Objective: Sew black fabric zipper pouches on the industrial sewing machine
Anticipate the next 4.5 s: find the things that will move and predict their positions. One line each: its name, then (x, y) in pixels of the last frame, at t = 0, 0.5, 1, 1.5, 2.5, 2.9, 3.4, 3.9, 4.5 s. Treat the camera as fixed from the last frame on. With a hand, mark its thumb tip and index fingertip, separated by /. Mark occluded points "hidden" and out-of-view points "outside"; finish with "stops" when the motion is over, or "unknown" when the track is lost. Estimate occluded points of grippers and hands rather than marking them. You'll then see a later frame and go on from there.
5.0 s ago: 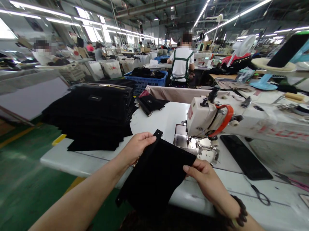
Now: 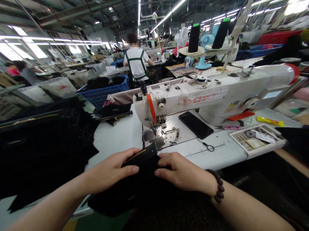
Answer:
black fabric zipper pouch: (130, 186) (142, 182) (145, 183) (148, 183) (152, 183) (150, 182) (144, 182) (144, 181) (126, 168)
left hand: (141, 168)/(148, 155) (146, 148)/(145, 155) (151, 152)/(152, 159) (152, 153)/(154, 159) (155, 153)/(156, 157) (156, 153)/(156, 155) (154, 151)/(150, 158) (154, 149)/(150, 157) (135, 139)/(129, 146)
right hand: (154, 174)/(161, 180) (154, 162)/(156, 165) (154, 160)/(156, 165) (154, 158)/(156, 159) (158, 155)/(161, 160) (159, 155)/(162, 158) (156, 154)/(159, 157) (155, 152)/(158, 155) (151, 165)/(151, 154)

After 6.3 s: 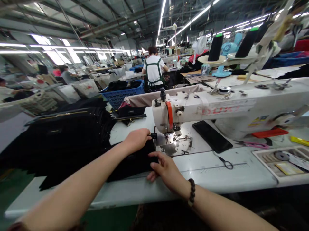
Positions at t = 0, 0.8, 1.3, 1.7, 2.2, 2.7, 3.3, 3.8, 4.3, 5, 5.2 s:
black fabric zipper pouch: (134, 162) (146, 162) (147, 162) (147, 162) (147, 163) (151, 152) stops
left hand: (149, 137)/(148, 137) (159, 141)/(158, 143) (159, 141)/(158, 143) (159, 141)/(158, 143) (158, 140)/(156, 142) (159, 132)/(160, 132) (164, 133)/(166, 132) stops
right hand: (148, 162)/(147, 156) (168, 157)/(165, 156) (171, 170)/(163, 157) (168, 159)/(164, 158) (167, 157)/(164, 157) (168, 148)/(166, 149) (170, 150)/(168, 151) stops

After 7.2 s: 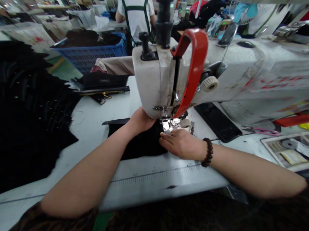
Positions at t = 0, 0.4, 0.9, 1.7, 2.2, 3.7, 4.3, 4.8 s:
black fabric zipper pouch: (139, 142) (139, 141) (135, 135) (133, 134) (134, 137) (134, 136) (132, 135) (129, 134)
left hand: (157, 113)/(159, 112) (157, 113)/(159, 112) (158, 157)/(160, 136) (146, 133)/(154, 131) (157, 153)/(163, 146) (156, 151)/(164, 148) (156, 152)/(157, 144) (150, 145)/(155, 143)
right hand: (164, 142)/(163, 143) (163, 141)/(162, 142) (185, 147)/(177, 135) (167, 141)/(166, 135) (168, 162)/(170, 157) (175, 159)/(171, 156) (168, 148)/(169, 153) (165, 149)/(165, 153)

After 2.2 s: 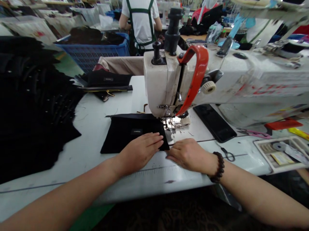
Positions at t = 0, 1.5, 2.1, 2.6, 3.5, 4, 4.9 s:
left hand: (157, 149)/(163, 143) (156, 148)/(163, 146) (156, 149)/(158, 142) (151, 142)/(156, 140) (153, 147)/(163, 144) (156, 151)/(162, 147) (158, 152)/(164, 147)
right hand: (167, 158)/(168, 154) (174, 156)/(170, 154) (167, 146)/(168, 150) (165, 146)/(165, 150) (167, 152)/(168, 154) (171, 161)/(169, 155) (172, 159)/(166, 150)

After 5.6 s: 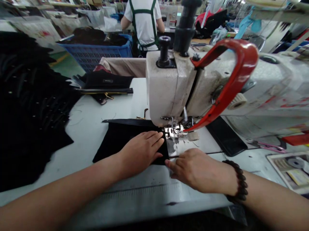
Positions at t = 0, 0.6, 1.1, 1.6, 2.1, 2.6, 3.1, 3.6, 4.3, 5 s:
black fabric zipper pouch: (133, 141) (132, 134) (133, 130) (134, 124) (134, 117) (134, 117) (133, 117) (127, 129) (141, 171) (150, 178)
left hand: (162, 154)/(164, 141) (161, 149)/(163, 137) (160, 153)/(163, 146) (155, 145)/(162, 142) (154, 137)/(161, 135) (155, 134)/(160, 135) (156, 135)/(159, 134) (156, 139)/(160, 138) (137, 150)/(142, 135) (150, 166)/(159, 146)
right hand: (173, 173)/(166, 165) (170, 171)/(163, 157) (168, 166)/(164, 151) (166, 158)/(163, 143) (164, 152)/(163, 139) (164, 152)/(163, 138) (164, 152)/(162, 138) (164, 153)/(163, 139) (169, 152)/(164, 140) (167, 157)/(163, 145)

